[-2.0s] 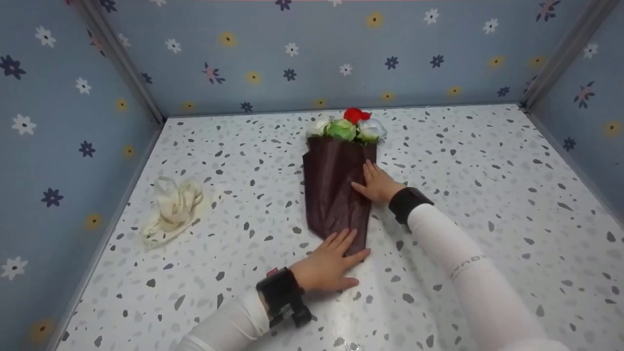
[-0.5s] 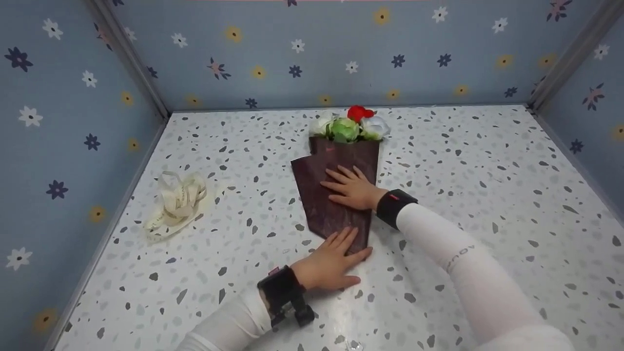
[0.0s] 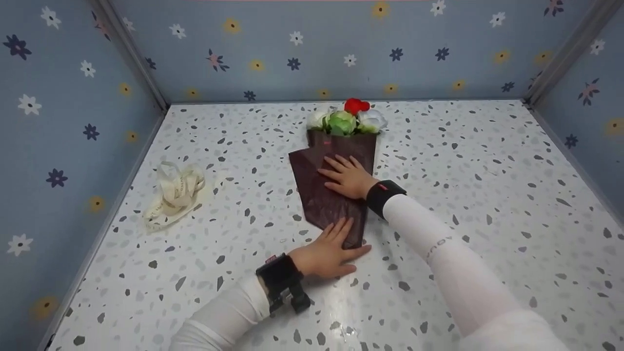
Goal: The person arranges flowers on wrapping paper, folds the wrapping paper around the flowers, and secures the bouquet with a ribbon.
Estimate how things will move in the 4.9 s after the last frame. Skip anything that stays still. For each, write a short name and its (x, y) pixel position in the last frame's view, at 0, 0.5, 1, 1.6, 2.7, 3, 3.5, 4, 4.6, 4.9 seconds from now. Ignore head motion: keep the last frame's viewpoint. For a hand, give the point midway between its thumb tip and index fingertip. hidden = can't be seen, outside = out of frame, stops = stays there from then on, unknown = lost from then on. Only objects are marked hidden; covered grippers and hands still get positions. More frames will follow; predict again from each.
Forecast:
flower bouquet wrapped in maroon paper: (337, 172) (341, 172) (342, 167) (349, 163) (388, 144) (391, 141) (398, 136) (400, 134) stops
left hand: (358, 253) (340, 239) (336, 245) (341, 243) (372, 214) (376, 208) unknown
right hand: (315, 173) (321, 178) (336, 228) (338, 222) (372, 197) (378, 190) (386, 182) (388, 178) (398, 162) (402, 157)

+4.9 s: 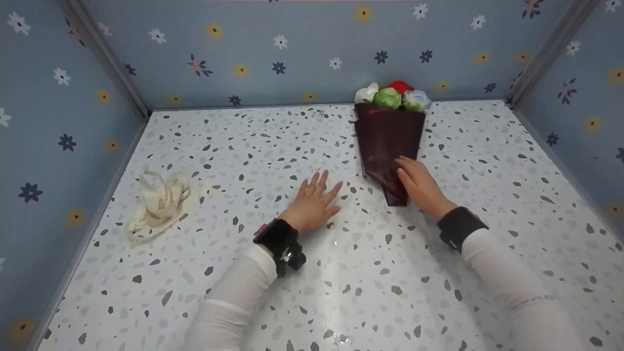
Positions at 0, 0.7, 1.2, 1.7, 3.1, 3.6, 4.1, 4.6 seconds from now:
cream printed ribbon: (162, 205) (162, 205) (165, 202) (194, 204) (296, 211) (314, 214) (307, 206) (310, 203)
left hand: (333, 189) (207, 190) (164, 199) (189, 199) (316, 212) (302, 206) (272, 183) (258, 193)
right hand: (390, 160) (361, 186) (354, 199) (353, 202) (316, 212) (330, 205) (333, 196) (350, 182)

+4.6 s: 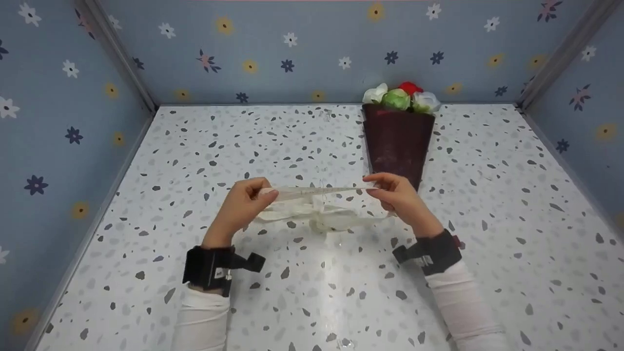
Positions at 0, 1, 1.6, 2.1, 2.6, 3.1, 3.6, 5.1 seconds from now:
cream printed ribbon: (317, 205) (323, 210) (336, 209) (345, 209) (348, 211) (351, 216) (347, 222) (321, 223)
left hand: (264, 193) (230, 200) (227, 197) (230, 201) (239, 211) (243, 212) (241, 217) (393, 159)
right hand: (357, 183) (399, 190) (431, 195) (444, 192) (449, 190) (444, 202) (438, 213) (413, 168)

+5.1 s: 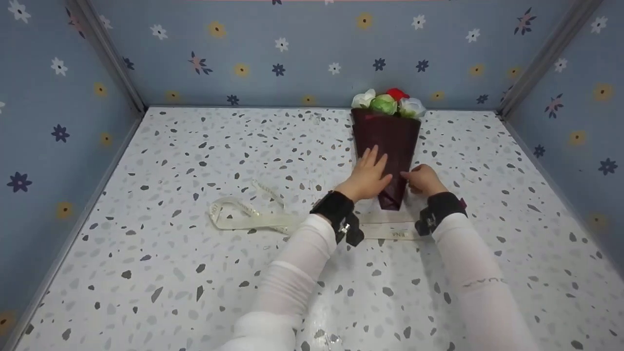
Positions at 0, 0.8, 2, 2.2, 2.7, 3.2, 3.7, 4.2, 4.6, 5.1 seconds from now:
flower bouquet wrapped in maroon paper: (385, 143) (384, 143) (375, 141) (368, 139) (364, 135) (345, 171) (340, 179) stops
left hand: (380, 160) (370, 180) (353, 162) (351, 166) (344, 171) (333, 197) (327, 210) (330, 225) (332, 227) (335, 233)
right hand: (400, 170) (388, 172) (362, 168) (360, 167) (353, 170) (342, 192) (338, 205) (341, 212) (338, 213) (345, 207)

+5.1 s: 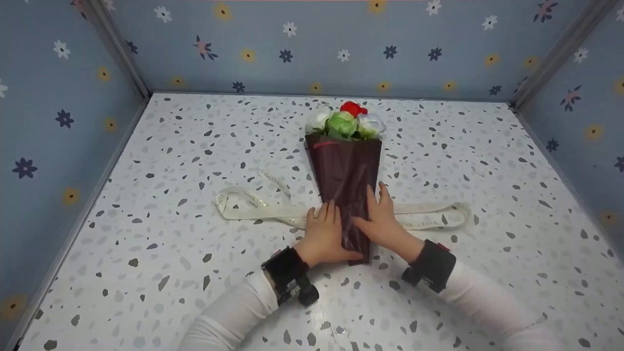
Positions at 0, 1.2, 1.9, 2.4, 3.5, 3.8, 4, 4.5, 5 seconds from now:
cream printed ribbon: (300, 213) (309, 214) (309, 214) (308, 215) (308, 220) (311, 211) (319, 201) (330, 198) (335, 197)
left hand: (342, 225) (284, 208) (249, 218) (250, 218) (237, 185) (282, 191) (308, 177) (344, 156) (346, 153)

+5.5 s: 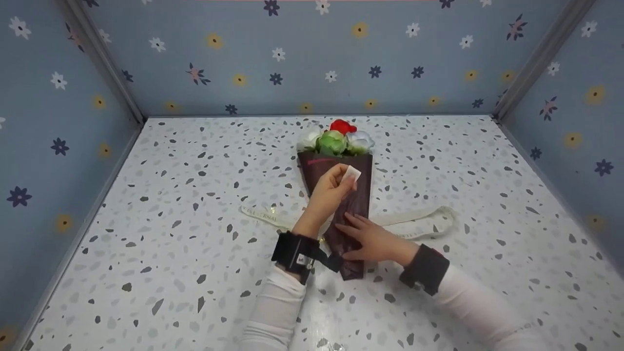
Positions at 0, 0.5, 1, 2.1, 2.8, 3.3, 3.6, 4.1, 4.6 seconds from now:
cream printed ribbon: (329, 216) (332, 219) (331, 214) (339, 211) (338, 209) (345, 213) (350, 214) (361, 209) (367, 200)
left hand: (348, 172) (349, 184) (342, 184) (345, 191) (343, 174) (349, 176) (352, 179) (366, 190) (372, 204)
right hand: (334, 235) (355, 215) (391, 212) (352, 182) (405, 204) (423, 198) (419, 187) (375, 180) (360, 164)

